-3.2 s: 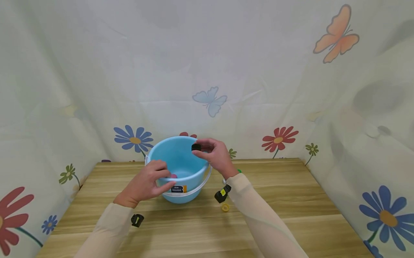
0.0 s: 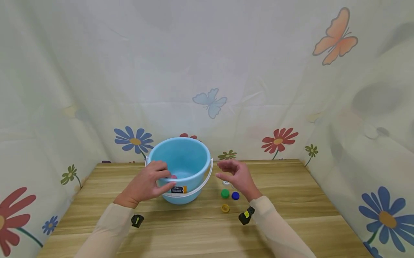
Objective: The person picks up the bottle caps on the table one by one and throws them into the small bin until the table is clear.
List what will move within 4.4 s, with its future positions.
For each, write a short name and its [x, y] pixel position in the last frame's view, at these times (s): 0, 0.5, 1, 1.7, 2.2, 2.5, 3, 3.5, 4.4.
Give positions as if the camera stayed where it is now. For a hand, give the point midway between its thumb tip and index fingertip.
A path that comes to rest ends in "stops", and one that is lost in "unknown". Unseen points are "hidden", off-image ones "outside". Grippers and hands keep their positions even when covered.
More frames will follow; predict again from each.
right hand: [214, 168] [215, 178] [217, 187] [218, 196] [218, 200] [219, 203] [220, 204] stops

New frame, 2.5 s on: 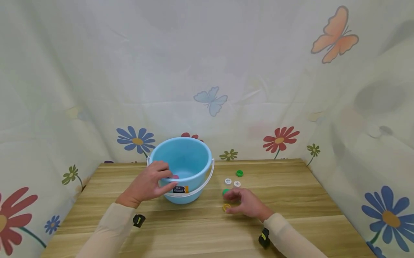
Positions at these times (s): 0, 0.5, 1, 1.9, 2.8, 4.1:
yellow bottle cap: [226, 207] [226, 207] [227, 207] [227, 208] [227, 207] [227, 191]
right hand: [221, 202] [221, 203] [220, 205] [221, 206] [220, 205] [220, 190]

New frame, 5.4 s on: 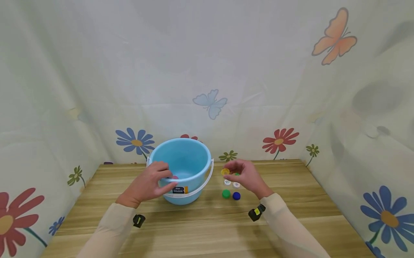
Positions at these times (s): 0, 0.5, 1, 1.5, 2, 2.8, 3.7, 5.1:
yellow bottle cap: [225, 172] [224, 167] [221, 162] [213, 158] [208, 157] [201, 153] [196, 152] hidden
right hand: [220, 171] [219, 167] [216, 161] [208, 157] [203, 156] [197, 152] [192, 150] [190, 148]

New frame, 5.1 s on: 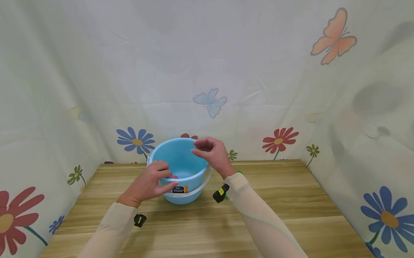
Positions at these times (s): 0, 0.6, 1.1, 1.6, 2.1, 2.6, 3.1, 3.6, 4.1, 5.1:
right hand: [190, 146] [196, 147] [205, 151] [213, 156] [218, 161] [220, 166] [224, 170] [227, 175] [231, 179] [232, 186]

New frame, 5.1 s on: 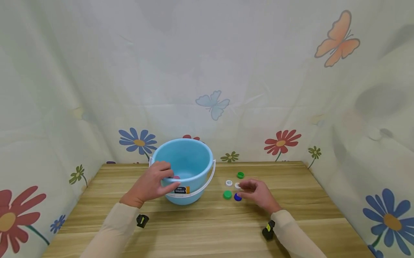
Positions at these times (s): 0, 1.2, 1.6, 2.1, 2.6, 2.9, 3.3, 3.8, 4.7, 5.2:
blue bottle cap: [238, 197] [238, 197] [238, 197] [238, 196] [238, 196] [238, 196] [237, 195] [236, 191] [235, 184] [237, 179]
right hand: [234, 187] [231, 193] [231, 194] [231, 194] [232, 194] [232, 194] [231, 193] [229, 189] [229, 182] [231, 178]

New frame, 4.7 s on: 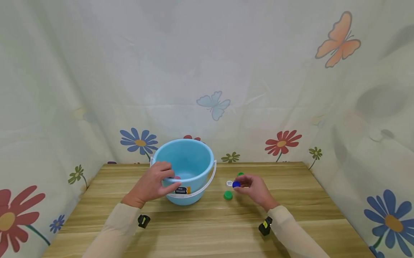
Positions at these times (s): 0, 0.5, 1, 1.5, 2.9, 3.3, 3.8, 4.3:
blue bottle cap: [236, 185] [237, 180] [236, 174] [234, 167] [219, 158] [216, 156] [213, 155] [209, 153]
right hand: [230, 183] [231, 178] [230, 172] [228, 166] [213, 157] [210, 155] [207, 153] [204, 152]

